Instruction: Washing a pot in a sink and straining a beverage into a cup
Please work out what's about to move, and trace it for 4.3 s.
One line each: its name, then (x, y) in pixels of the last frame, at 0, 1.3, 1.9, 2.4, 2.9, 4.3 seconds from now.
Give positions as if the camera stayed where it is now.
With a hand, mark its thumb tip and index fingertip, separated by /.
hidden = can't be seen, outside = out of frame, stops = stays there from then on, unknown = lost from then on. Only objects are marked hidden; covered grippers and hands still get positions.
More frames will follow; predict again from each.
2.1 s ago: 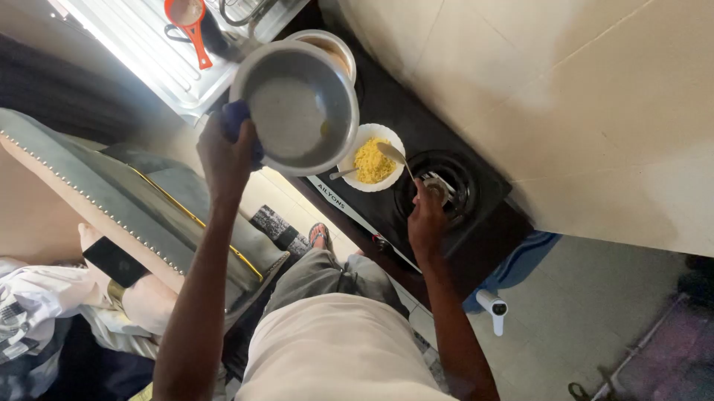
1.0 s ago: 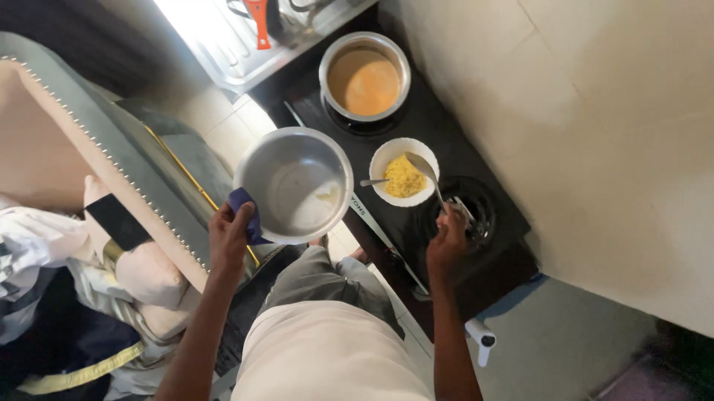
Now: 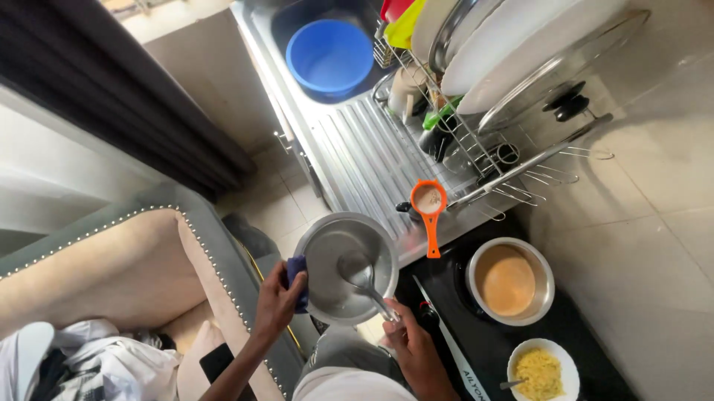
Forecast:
empty steel pot: (346, 268) outside outside outside (339, 44) (333, 44)
steel serving spoon: (366, 285) (338, 66) stops
purple cloth: (297, 278) outside outside outside (306, 26) (302, 77)
blue plastic basin: (329, 58) (329, 58) (337, 70) (333, 60) (332, 46) (332, 46)
left hand: (304, 273)/(293, 284) outside outside outside/(308, 3) (314, 40)/(304, 41) (306, 88)/(310, 98)
right hand: (391, 322)/(386, 303) (309, 178)/(311, 173) (340, 103)/(358, 114) (337, 94)/(355, 107) (324, 122)/(337, 131) (322, 88)/(333, 84)

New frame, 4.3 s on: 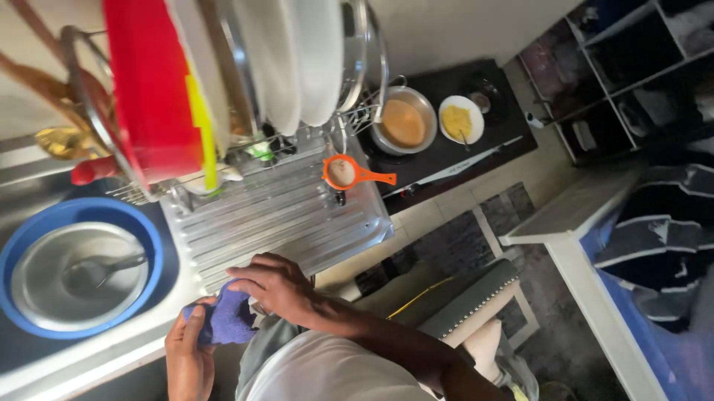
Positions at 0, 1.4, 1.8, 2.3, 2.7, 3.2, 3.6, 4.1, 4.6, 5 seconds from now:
empty steel pot: (78, 275) (78, 275) (78, 275) (78, 275) (78, 275) (72, 255) (86, 259) (79, 256) (38, 267) (32, 265)
steel serving spoon: (103, 268) (103, 268) (103, 268) (103, 268) (61, 236) (67, 243) (95, 247) outside stops
purple cloth: (226, 316) outside outside outside stops
left hand: (200, 309)/(213, 303) outside outside (1, 301)/outside (49, 312)/(41, 303) (60, 295)/(48, 287) (61, 293)/(25, 288) (62, 287)/(64, 282) (65, 290)/(62, 282) (67, 290)/(63, 281)
right hand: (232, 286)/(228, 270) outside (80, 118)/(86, 100) (121, 208)/(117, 199) (53, 248)/(72, 231) (84, 226)/(91, 220) (121, 222)/(127, 209) (89, 233)/(82, 224) (59, 265)/(52, 240) (72, 260)/(54, 240)

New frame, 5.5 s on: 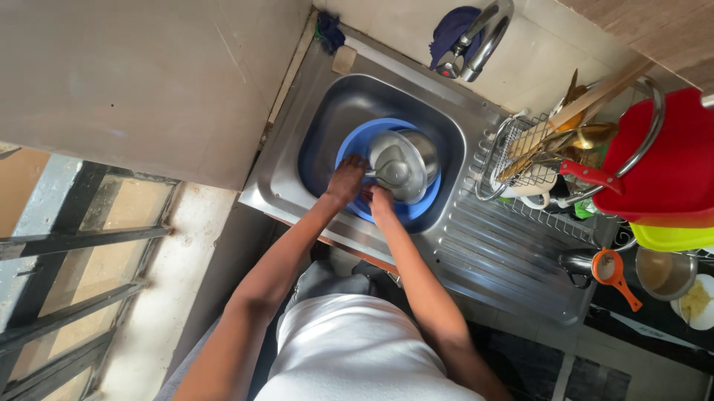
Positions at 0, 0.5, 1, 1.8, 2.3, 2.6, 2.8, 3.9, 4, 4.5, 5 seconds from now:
empty steel pot: (403, 165) (403, 174) (388, 168) (385, 161) (389, 160) (390, 162) (388, 168) (362, 193) (359, 190) (350, 184) (345, 186)
left hand: (356, 174)/(369, 163) (358, 166)/(362, 162) (375, 162)/(381, 158) (365, 171)/(364, 171) (370, 172)/(369, 171) (373, 168)/(369, 170) (366, 171)/(354, 169) (359, 180)/(350, 159) (360, 182)/(353, 162) (368, 197)/(365, 180) (363, 202)/(364, 197)
right hand: (367, 184)/(367, 181) (366, 185)/(365, 180) (399, 170)/(396, 161) (412, 177)/(422, 161) (415, 178)/(424, 162) (412, 178)/(421, 160) (420, 179)/(429, 161) (395, 190)/(395, 172) (390, 193)/(387, 178) (370, 197)/(370, 191) (363, 199)/(367, 188)

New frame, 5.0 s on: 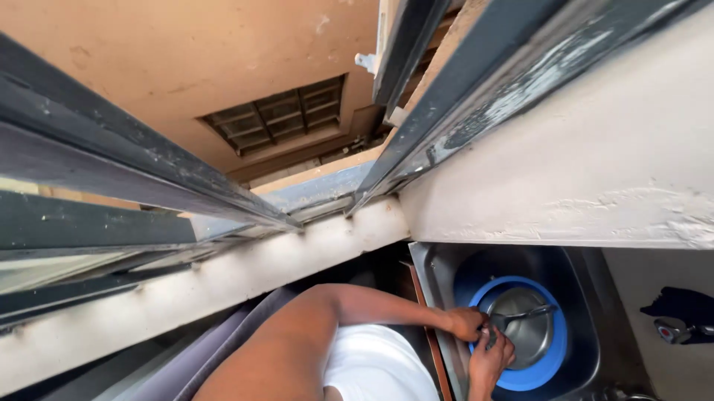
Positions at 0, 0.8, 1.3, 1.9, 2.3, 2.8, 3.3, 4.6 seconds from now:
empty steel pot: (519, 324) (517, 315) (510, 319) (521, 334) (523, 301) (552, 308) (514, 306) (518, 303)
steel serving spoon: (515, 317) (515, 317) (502, 316) (478, 319) (514, 363) (486, 333) (459, 322) hidden
left hand: (488, 334)/(485, 328) (494, 294)/(494, 288) (524, 302)/(534, 303) (538, 316)/(550, 314) (546, 326)/(570, 331) (592, 352)/(602, 355) (549, 335)/(575, 338) (549, 291)/(554, 291)
right hand: (486, 329)/(496, 325) (501, 335)/(505, 329) (518, 324)/(522, 317) (479, 329)/(476, 333) (513, 384)/(506, 378) (490, 346)/(484, 345) (494, 343)/(494, 338) (513, 288)/(510, 284)

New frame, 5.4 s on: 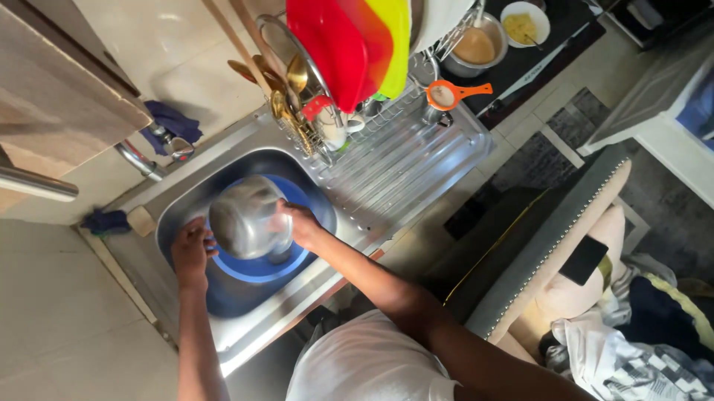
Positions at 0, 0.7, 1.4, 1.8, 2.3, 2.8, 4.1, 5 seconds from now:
empty steel pot: (250, 217) (251, 225) (256, 214) (273, 222) stops
purple cloth: (171, 123) (171, 123) (171, 123) (171, 123) (169, 106) (210, 69) (403, 135) (520, 88)
purple cloth with beige patch: hidden hidden hidden hidden (173, 117) (214, 73) (405, 147) (535, 95)
left hand: (201, 227)/(200, 221) (231, 263)/(230, 259) (185, 271)/(173, 259) (175, 289)/(164, 263) (205, 109)/(200, 102) (210, 110)/(201, 58) (412, 136)/(404, 124) (510, 77)/(503, 69)
right hand: (277, 201)/(274, 213) (248, 265)/(246, 265) (203, 295)/(207, 285) (249, 317)/(230, 309) (364, 243)/(354, 237) (388, 213)/(373, 211) (423, 187)/(409, 167) (513, 99)/(519, 97)

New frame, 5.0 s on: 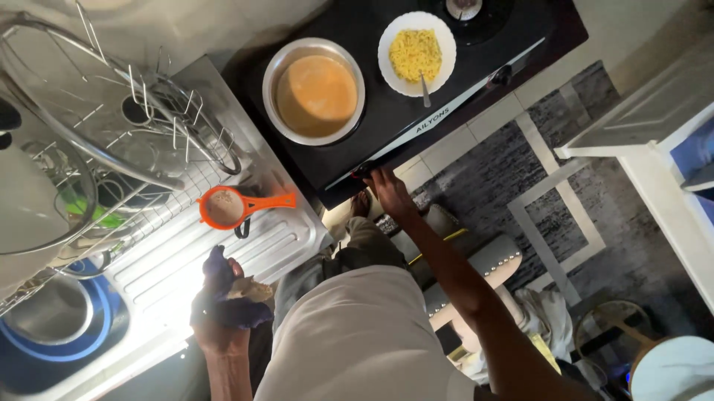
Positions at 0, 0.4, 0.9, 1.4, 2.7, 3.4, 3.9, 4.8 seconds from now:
purple cloth: (223, 292) (229, 297) (224, 306) (215, 296) (284, 247) (308, 142) (298, 145) (308, 142)
purple cloth with beige patch: (243, 303) (248, 306) (242, 316) (233, 306) (321, 243) (392, 0) outside (331, 30)
left hand: (209, 276)/(218, 250) (220, 277)/(219, 249) (210, 303)/(223, 286) (228, 290)/(221, 283) (288, 252)/(283, 238) (325, 182)/(327, 133) (308, 150)/(299, 158) (310, 133)/(303, 138)
right hand: (362, 179)/(373, 176) (365, 176)/(374, 180) (336, 182)/(335, 174) (281, 230)/(280, 222) (337, 233)/(328, 213) (398, 1)/outside outside (322, 33)/(322, 31)

